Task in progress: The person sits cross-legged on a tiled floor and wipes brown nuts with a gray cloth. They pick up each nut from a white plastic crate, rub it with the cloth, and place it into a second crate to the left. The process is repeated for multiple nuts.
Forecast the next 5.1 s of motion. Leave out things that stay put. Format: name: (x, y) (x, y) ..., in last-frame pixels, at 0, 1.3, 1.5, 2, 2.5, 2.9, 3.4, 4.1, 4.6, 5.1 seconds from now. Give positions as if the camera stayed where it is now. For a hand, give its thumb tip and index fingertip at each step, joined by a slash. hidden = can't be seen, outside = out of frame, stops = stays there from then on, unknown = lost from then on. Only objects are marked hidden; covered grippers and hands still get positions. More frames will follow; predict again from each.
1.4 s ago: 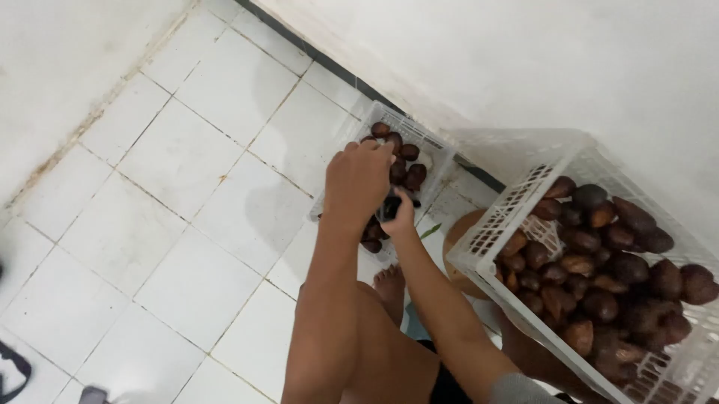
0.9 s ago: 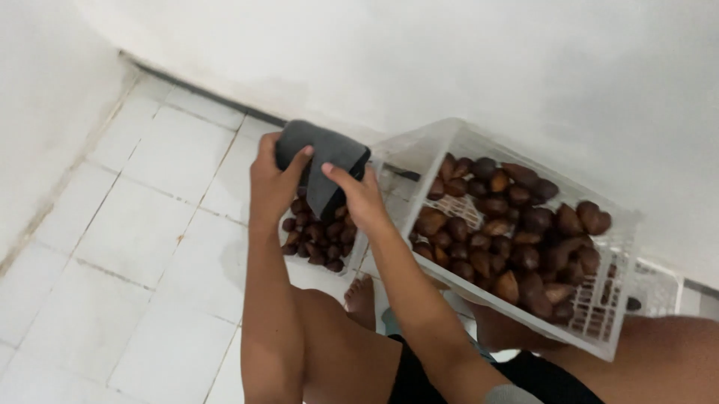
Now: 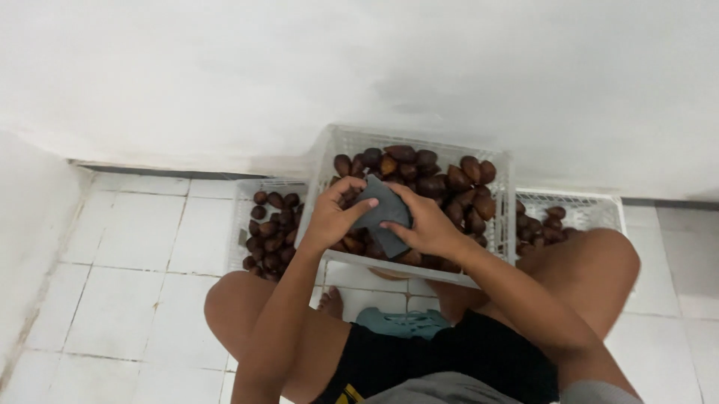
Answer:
gray cloth: (383, 213) (563, 162) (563, 160) (524, 162) (469, 183) (437, 201) (457, 185) (440, 189) (426, 187) (433, 195)
round dark brown nut: hidden (434, 183) (443, 179) (432, 194) (420, 200) (413, 201) (412, 196) (413, 197) (417, 204) (428, 202)
left hand: (376, 202)/(367, 187) (424, 200)/(440, 181) (449, 190)/(438, 172) (432, 206)/(426, 188) (431, 213)/(417, 187) (427, 210)/(416, 191) (417, 200)/(413, 184) (420, 204)/(415, 185) (427, 214)/(422, 196) (422, 204)/(426, 191)
right hand: (385, 226)/(382, 187) (576, 145)/(574, 151) (579, 150)/(581, 148) (529, 167)/(547, 151) (475, 188)/(493, 162) (442, 204)/(443, 186) (472, 189)/(456, 173) (455, 194)/(434, 179) (436, 200)/(422, 177) (425, 223)/(421, 188)

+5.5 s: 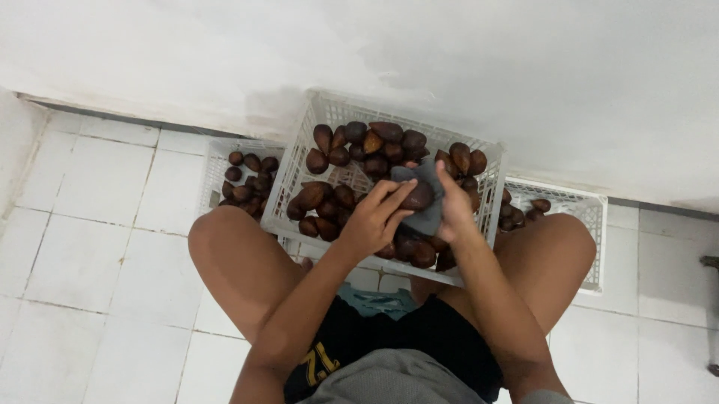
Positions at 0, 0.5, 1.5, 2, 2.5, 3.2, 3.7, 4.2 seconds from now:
gray cloth: (425, 198) (414, 199) (428, 219) (417, 206) (411, 204) (416, 203) (441, 192) (427, 217)
round dark brown nut: (417, 195) (407, 196) (423, 212) (410, 199) (395, 207) (395, 208) (413, 207) (419, 214)
left hand: (411, 206)/(417, 182) (407, 209)/(408, 186) (410, 216)/(430, 207) (419, 212)/(408, 182) (400, 215)/(400, 194) (404, 215)/(401, 200) (413, 215)/(405, 196) (418, 226)/(423, 209)
right hand: (445, 172)/(419, 172) (412, 180)/(407, 174) (425, 176)/(411, 188) (439, 178)/(430, 166) (401, 223)/(415, 179) (405, 229)/(413, 190) (459, 192)/(451, 163) (436, 179)/(423, 195)

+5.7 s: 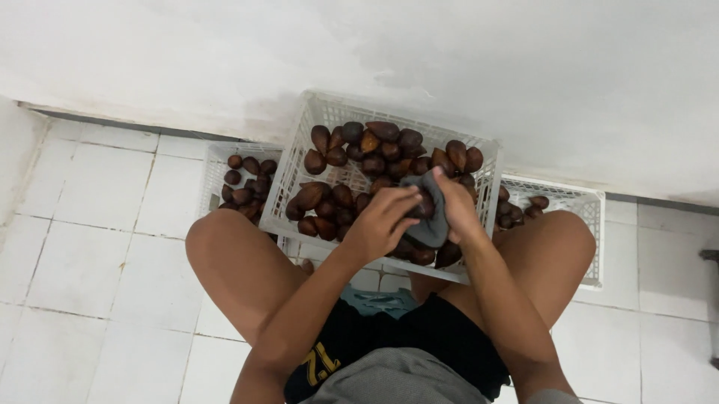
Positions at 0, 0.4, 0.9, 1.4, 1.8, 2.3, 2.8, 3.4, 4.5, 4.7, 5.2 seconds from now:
gray cloth: (430, 210) (421, 204) (416, 209) (415, 199) (424, 214) (428, 207) (399, 203) (401, 204) (270, 168) (197, 179) (202, 213)
round dark brown nut: (421, 204) (410, 205) (411, 196) (401, 206) (417, 203) (406, 208) (385, 210) hidden (262, 152) (191, 161) (194, 201)
left hand: (418, 216)/(424, 196) (414, 216)/(410, 193) (421, 218)/(404, 185) (408, 214)/(407, 194) (414, 214)/(413, 194) (417, 221)/(405, 192) (396, 215)/(398, 195) (393, 219)/(396, 199) (156, 140)/(172, 134) (102, 172)/(95, 144) (74, 189)/(59, 178)
right hand: (435, 168)/(422, 188) (434, 190)/(422, 180) (444, 179)/(433, 174) (409, 207)/(414, 176) (437, 180)/(424, 185) (429, 182)/(430, 181) (396, 227)/(401, 185) (382, 251)/(389, 206) (275, 137)/(278, 124) (198, 142)/(199, 137) (186, 191)/(202, 198)

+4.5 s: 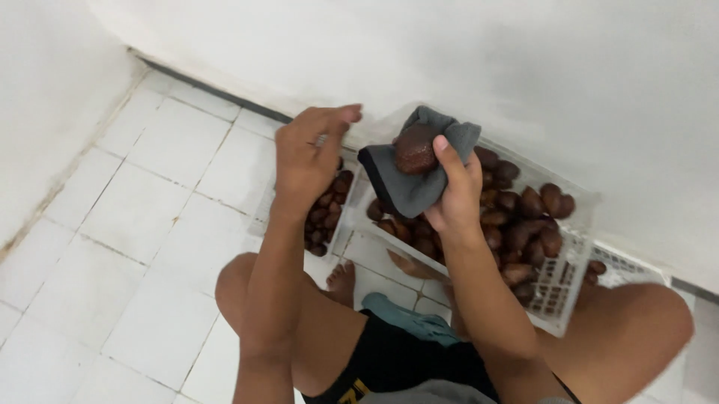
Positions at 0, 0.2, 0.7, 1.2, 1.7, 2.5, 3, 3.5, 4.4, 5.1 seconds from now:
gray cloth: (418, 166) (339, 159) (283, 192) (311, 238) (294, 219) (476, 242) (562, 233) (635, 223) (640, 228) (644, 233)
round dark brown nut: (416, 149) (339, 142) (279, 179) hidden hidden hidden hidden hidden hidden hidden
left hand: (347, 115)/(360, 113) (255, 132)/(255, 105) (205, 141)/(193, 127) (227, 136)/(210, 122) (279, 128)/(283, 140) (489, 228)/(467, 210) (485, 202)/(497, 202) (447, 213)/(439, 202) (458, 216)/(455, 216) (471, 202)/(463, 216)
right hand: (441, 138)/(436, 126) (357, 125)/(352, 121) (277, 168)/(284, 178) (304, 221)/(327, 230) (297, 197)/(312, 197) (488, 244)/(521, 216) (579, 229)/(589, 215) (672, 218)/(652, 214) (668, 221)/(666, 215) (679, 219)/(675, 219)

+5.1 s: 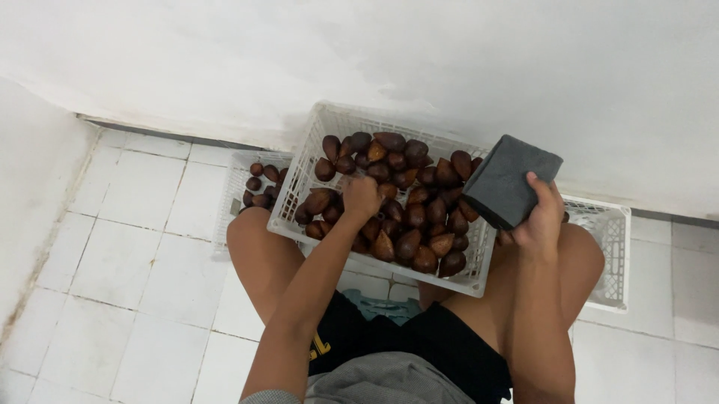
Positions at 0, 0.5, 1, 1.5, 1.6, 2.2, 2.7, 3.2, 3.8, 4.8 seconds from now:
gray cloth: (510, 182) (503, 182) (437, 199) (454, 192) (442, 191) (433, 186) (455, 205) (433, 204) (458, 193) (435, 213)
pointed reddish-brown nut: (385, 192) (382, 186) (428, 192) (432, 187) (423, 190) (417, 208) (442, 228) (422, 220) (405, 207) (415, 197)
left hand: (380, 186)/(374, 201) (370, 182)/(367, 194) (413, 180)/(422, 180) (437, 195)/(421, 172) (437, 192)/(421, 170) (434, 204)/(434, 199) (450, 237)/(432, 205) (432, 229)/(418, 207) (400, 207)/(396, 195) (415, 201)/(407, 177)
right hand: (525, 163)/(541, 161) (515, 167)/(528, 162) (458, 183)/(448, 173) (433, 204)/(459, 189) (425, 198)/(447, 176) (455, 219)/(432, 185) (479, 186)/(472, 209) (445, 193)/(440, 210) (484, 205)/(468, 188) (449, 199)/(443, 195)

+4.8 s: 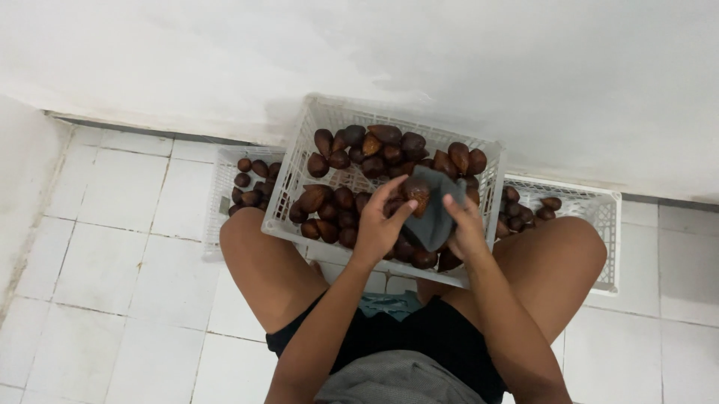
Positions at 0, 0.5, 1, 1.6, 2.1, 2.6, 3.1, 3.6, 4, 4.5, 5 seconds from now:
gray cloth: (434, 209) (456, 195) (439, 208) (428, 205) (423, 214) (465, 200) (433, 211) (418, 206) (505, 203) (500, 200) (505, 182)
pointed reddish-brown nut: (415, 194) (424, 207) (421, 229) (411, 223) (405, 228) (401, 220) (416, 230) (399, 225) (308, 181) (319, 183) (339, 206)
left hand: (415, 200)/(406, 174) (426, 215)/(415, 188) (425, 237)/(420, 216) (413, 229)/(409, 214) (416, 231)/(410, 225) (404, 227)/(392, 211) (425, 234)/(414, 218) (400, 231)/(391, 211) (307, 191)/(301, 174) (314, 188)/(311, 173) (334, 212)/(334, 197)
right hand: (448, 194)/(441, 189) (456, 239)/(453, 180) (468, 199)/(455, 224) (432, 204)/(429, 215) (409, 220)/(418, 205) (468, 208)/(467, 194) (431, 206)/(433, 213) (404, 203)/(417, 203) (489, 180)/(514, 186) (488, 194)/(508, 192) (494, 179)/(512, 174)

